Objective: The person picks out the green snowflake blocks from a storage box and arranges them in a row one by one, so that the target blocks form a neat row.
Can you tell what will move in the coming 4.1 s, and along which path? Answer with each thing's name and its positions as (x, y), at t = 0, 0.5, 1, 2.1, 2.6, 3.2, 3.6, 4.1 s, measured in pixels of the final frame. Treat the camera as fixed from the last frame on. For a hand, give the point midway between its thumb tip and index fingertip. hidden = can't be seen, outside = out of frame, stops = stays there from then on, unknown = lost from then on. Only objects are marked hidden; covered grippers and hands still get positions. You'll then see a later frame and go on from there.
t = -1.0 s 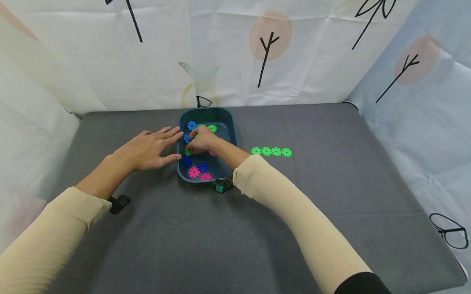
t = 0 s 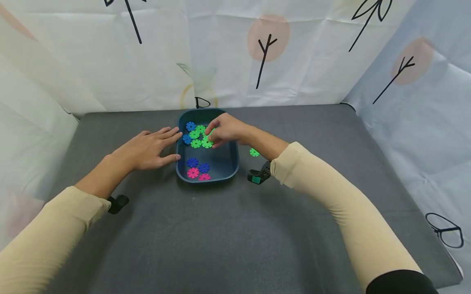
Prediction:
green snowflake block: (207, 142) (246, 134) (281, 132) (296, 154) stops
right hand: (205, 138) (245, 129) (283, 128) (298, 149) (300, 149) (279, 126) (235, 118) (206, 125)

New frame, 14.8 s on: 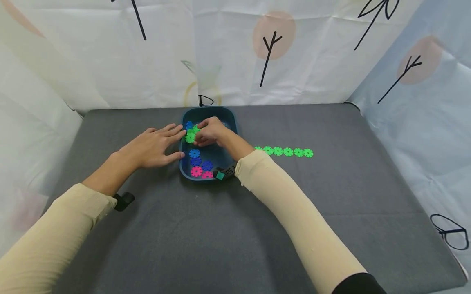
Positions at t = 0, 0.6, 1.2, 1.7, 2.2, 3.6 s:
green snowflake block: (190, 137) (215, 133) (265, 137) (307, 140) (318, 152) (318, 154)
right hand: (194, 133) (218, 128) (269, 134) (311, 137) (323, 151) (324, 147)

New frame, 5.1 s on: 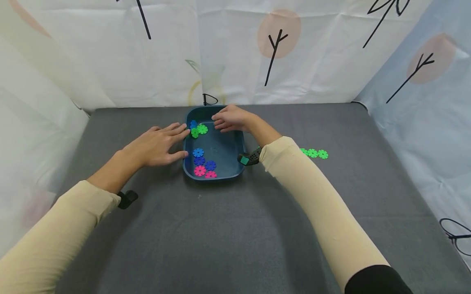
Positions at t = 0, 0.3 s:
right hand: (211, 117) (201, 123)

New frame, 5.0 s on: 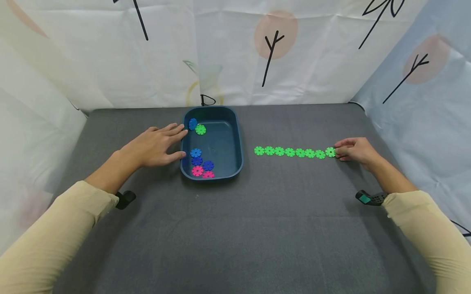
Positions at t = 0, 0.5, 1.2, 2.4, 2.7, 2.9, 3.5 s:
right hand: (334, 149) (333, 151) (334, 146) (242, 98) (223, 101) (213, 105) (204, 119)

